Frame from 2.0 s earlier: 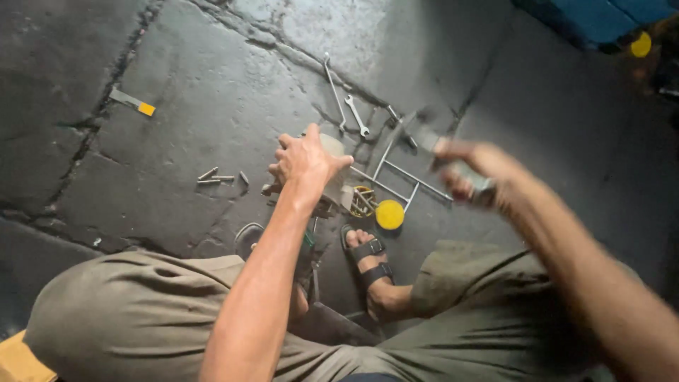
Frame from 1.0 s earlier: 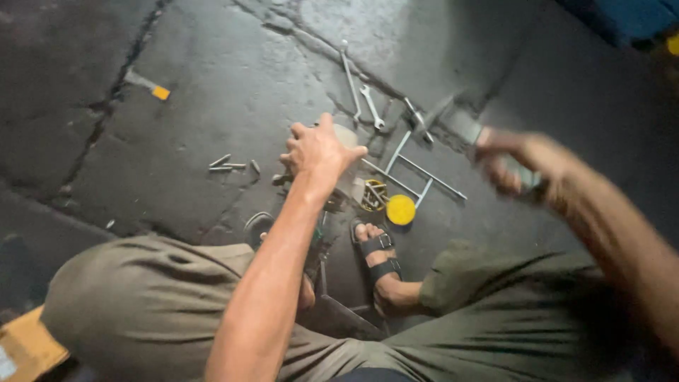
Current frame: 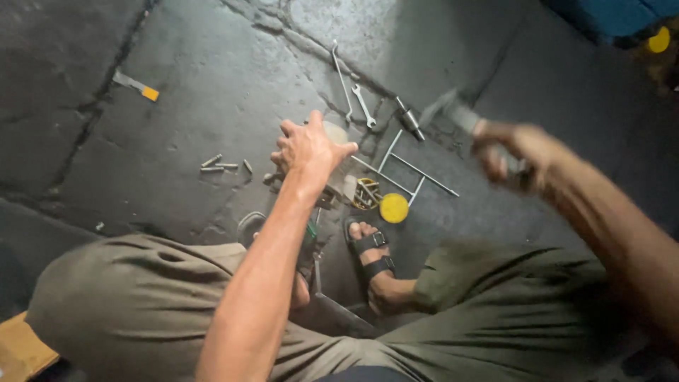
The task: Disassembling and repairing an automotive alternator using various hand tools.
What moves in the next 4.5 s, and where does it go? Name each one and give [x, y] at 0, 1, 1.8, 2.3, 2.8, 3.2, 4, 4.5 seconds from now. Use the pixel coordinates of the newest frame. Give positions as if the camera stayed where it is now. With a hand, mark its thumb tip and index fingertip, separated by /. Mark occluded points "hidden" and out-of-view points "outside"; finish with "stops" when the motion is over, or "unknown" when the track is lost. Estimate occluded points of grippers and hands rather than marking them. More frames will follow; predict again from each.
steel claw hammer: [475, 129] [453, 118] [408, 184] [531, 88] [409, 155] [415, 152] [385, 183] [374, 179]
left hand: [355, 148]/[319, 121] [354, 146]/[319, 121] [358, 152]/[317, 120] [343, 166]/[305, 132] [354, 158]/[318, 132] [359, 155]/[324, 133] [356, 150]/[318, 134] [348, 148]/[312, 133]
right hand: [478, 133]/[473, 151] [458, 118]/[454, 137] [417, 198]/[417, 201] [524, 145]/[507, 129] [389, 165]/[400, 178] [395, 174]/[399, 183] [389, 180]/[394, 180] [378, 189]/[375, 184]

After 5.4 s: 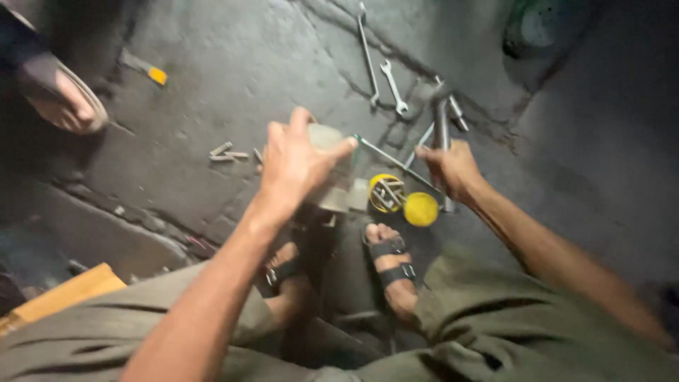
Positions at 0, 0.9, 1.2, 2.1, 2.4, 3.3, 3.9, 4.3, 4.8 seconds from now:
steel claw hammer: [442, 138] [408, 175] [466, 121] [429, 165] [462, 123] [487, 122] [417, 183] [418, 176] [415, 177]
grey metal alternator: [329, 172] [333, 177] [330, 165] [334, 177] [333, 177] [333, 177] [334, 183] [337, 179] [335, 185]
left hand: [353, 145]/[309, 123] [362, 154]/[317, 115] [360, 142]/[315, 114] [356, 149]/[328, 125] [353, 151]/[333, 130] [358, 149]/[336, 128] [364, 159]/[339, 138] [361, 145]/[332, 136] [361, 151]/[324, 142]
right hand: [420, 153]/[430, 162] [410, 193]/[411, 184] [432, 146]/[445, 162] [417, 185]/[427, 179] [439, 151]/[449, 154] [452, 132]/[469, 140] [420, 197]/[430, 188] [424, 170]/[436, 171] [442, 198]/[437, 193]

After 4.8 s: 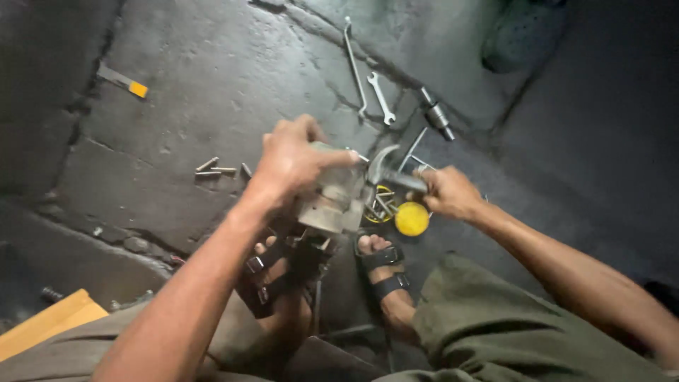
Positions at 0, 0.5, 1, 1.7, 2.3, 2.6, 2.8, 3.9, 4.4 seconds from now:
steel claw hammer: [406, 181] [430, 166] [463, 116] [463, 197] [488, 210] [476, 213] [465, 218] [392, 209] [383, 224]
grey metal alternator: [331, 193] [337, 189] [327, 180] [342, 194] [322, 160] [311, 154] [307, 155] [305, 147] [307, 144]
left hand: [356, 158]/[317, 150] [356, 150]/[313, 140] [349, 122]/[308, 126] [371, 155]/[371, 120] [307, 123]/[293, 119] [301, 135]/[275, 113] [297, 210]/[315, 114] [343, 179]/[270, 110] [338, 183]/[271, 111]
right hand: [433, 202]/[428, 196] [417, 177]/[418, 171] [436, 143]/[450, 155] [450, 223]/[469, 223] [475, 240]/[497, 245] [476, 245]/[489, 247] [463, 240]/[471, 236] [406, 202]/[401, 195] [400, 218]/[402, 216]

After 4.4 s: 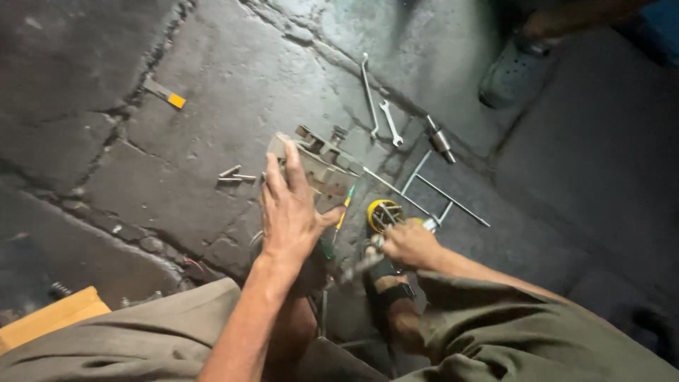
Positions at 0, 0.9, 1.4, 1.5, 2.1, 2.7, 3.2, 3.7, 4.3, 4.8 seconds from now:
steel claw hammer: [377, 253] [403, 195] [395, 185] [387, 234] [413, 157] [384, 248] [369, 217] [374, 238] [386, 228] [372, 265]
grey metal alternator: [315, 175] [305, 177] [299, 180] [310, 182] [311, 178] [316, 173] [316, 172] [320, 163] stops
left hand: [340, 212]/[286, 144] [339, 205]/[270, 143] [332, 215]/[264, 156] [337, 219]/[275, 157] [339, 218]/[278, 150] [351, 215]/[266, 158] [332, 196]/[273, 164] [353, 199]/[277, 155] [345, 200]/[279, 159] [357, 202]/[283, 156]
right hand: [393, 247]/[395, 245] [408, 217]/[413, 212] [417, 191]/[412, 182] [410, 225]/[406, 213] [423, 179]/[426, 178] [404, 261]/[403, 237] [380, 226]/[397, 204] [395, 266]/[405, 235] [406, 220]/[415, 217] [391, 285]/[391, 247]

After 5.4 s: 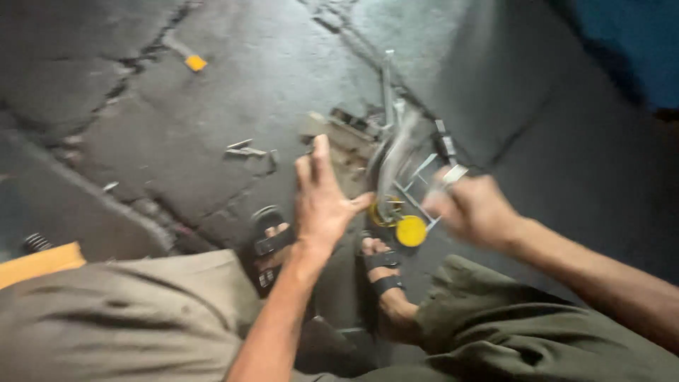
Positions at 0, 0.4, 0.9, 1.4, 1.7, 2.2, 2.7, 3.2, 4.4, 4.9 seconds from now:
steel claw hammer: [419, 178] [381, 215] [395, 211] [400, 210] [398, 223] [385, 172] [386, 215] [397, 159] [404, 195] [413, 206]
grey metal alternator: [343, 154] [342, 151] [344, 153] [355, 148] [346, 153] [344, 150] [344, 148] [344, 148] [354, 147] [345, 149]
left hand: [370, 199]/[316, 134] [358, 187]/[314, 137] [346, 184]/[321, 137] [340, 179]/[329, 136] [344, 190]/[322, 141] [375, 194]/[322, 138] [369, 189]/[318, 133] [373, 190]/[323, 133] [346, 180]/[332, 135] [365, 182]/[325, 132]
right hand: [434, 182]/[441, 188] [402, 229]/[416, 220] [415, 245]/[411, 219] [411, 223]/[409, 212] [408, 254]/[420, 220] [399, 202]/[414, 189] [409, 216]/[424, 198] [406, 201]/[423, 192] [409, 215]/[421, 207] [432, 212]/[439, 192]

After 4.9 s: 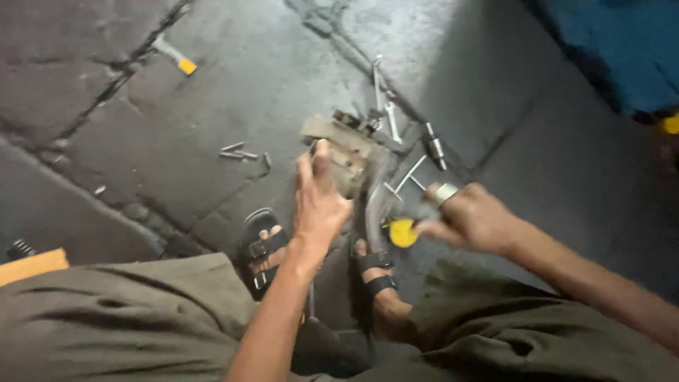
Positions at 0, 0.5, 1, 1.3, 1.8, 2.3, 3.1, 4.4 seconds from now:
steel claw hammer: [408, 210] [482, 232] [477, 262] [481, 266] [469, 271] [469, 271] [508, 168] [397, 225]
grey metal alternator: [342, 157] [345, 174] [348, 169] [354, 166] [338, 158] [357, 172] [360, 162] [366, 161]
left hand: [362, 188]/[322, 140] [312, 126]/[292, 119] [312, 124]/[310, 138] [316, 124]/[308, 134] [322, 92]/[311, 100] [389, 159]/[375, 166] [374, 207]/[322, 132] [366, 181]/[342, 140]
right hand: [427, 215]/[433, 196] [482, 241]/[475, 260] [481, 274]/[473, 292] [484, 278]/[476, 295] [469, 284]/[465, 299] [471, 282]/[467, 292] [516, 217]/[513, 195] [414, 250]/[437, 244]

